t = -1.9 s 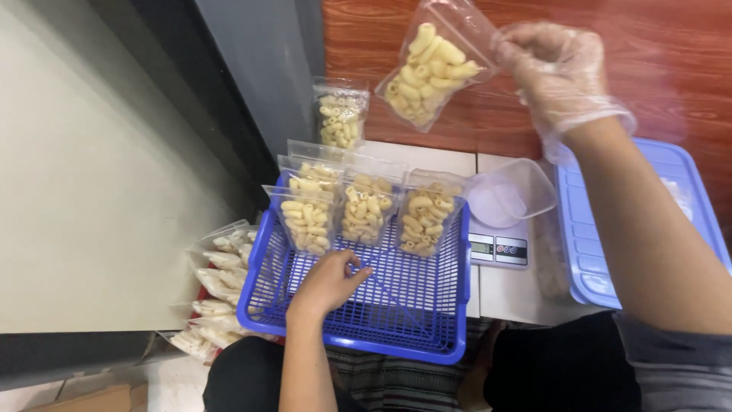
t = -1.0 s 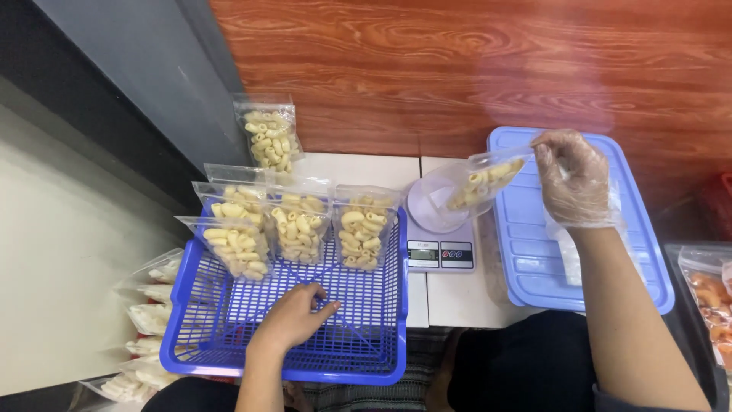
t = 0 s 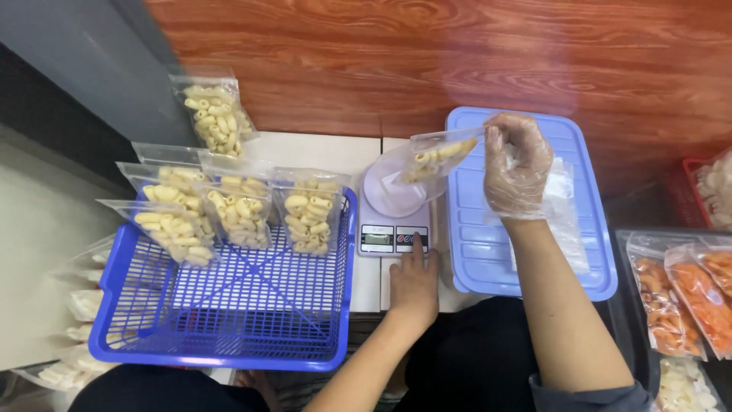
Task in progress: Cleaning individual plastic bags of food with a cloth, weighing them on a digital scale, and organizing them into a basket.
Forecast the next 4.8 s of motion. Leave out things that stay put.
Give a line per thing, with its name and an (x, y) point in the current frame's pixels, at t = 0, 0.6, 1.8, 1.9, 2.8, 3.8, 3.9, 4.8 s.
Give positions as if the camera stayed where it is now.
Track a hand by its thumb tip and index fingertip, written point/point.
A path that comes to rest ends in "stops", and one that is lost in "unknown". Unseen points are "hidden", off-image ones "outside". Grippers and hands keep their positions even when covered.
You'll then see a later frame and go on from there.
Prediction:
clear plastic bag of macaroni: (439, 157) (446, 162) (452, 153) (441, 152) (434, 141) (435, 155) stops
left hand: (420, 292)/(432, 250) (442, 289)/(433, 237) (433, 247)/(423, 214) (435, 249)/(423, 215) (479, 305)/(454, 309) (440, 291)/(421, 254) (437, 280)/(414, 241) (425, 268)/(415, 237)
right hand: (493, 122)/(489, 124) (495, 123)/(490, 124) (510, 115)/(504, 117) (500, 118)/(495, 119) (489, 131)/(496, 132) (492, 123)/(492, 131) stops

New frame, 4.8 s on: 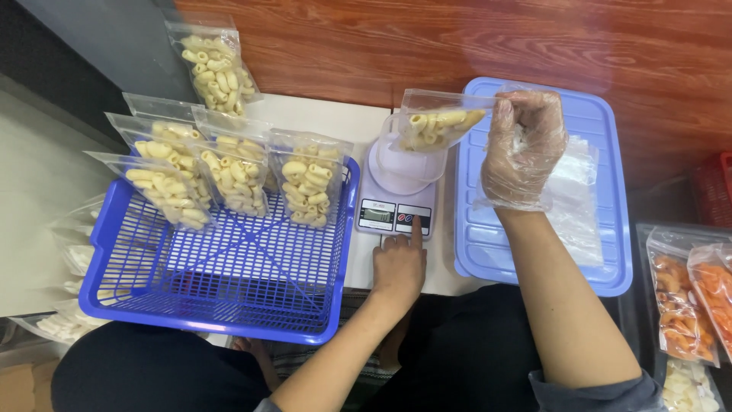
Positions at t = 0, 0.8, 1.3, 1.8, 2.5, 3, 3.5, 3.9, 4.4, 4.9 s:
clear plastic bag of macaroni: (438, 124) (430, 123) (422, 162) (422, 162) (422, 162) (429, 150) (338, 198) (261, 257) (264, 252) (275, 265)
small white cloth: (518, 136) (507, 135) hidden hidden hidden hidden hidden (282, 226) (248, 191) (222, 235)
left hand: (421, 251)/(414, 219) (442, 275)/(420, 250) (441, 275)/(419, 252) (442, 282)/(423, 255) (393, 399)/(394, 371) (364, 402)/(383, 371) (341, 277)/(301, 207) (279, 248)/(278, 198) (267, 241)/(270, 200) (287, 256)/(267, 212)
right hand: (506, 92)/(504, 98) (493, 92)/(492, 101) (472, 110)/(462, 120) (485, 111)/(470, 120) (483, 167)/(462, 145) (473, 143)/(462, 137) (389, 186)/(375, 201) (284, 235)/(271, 199) (275, 215)/(229, 195) (232, 243)/(220, 230)

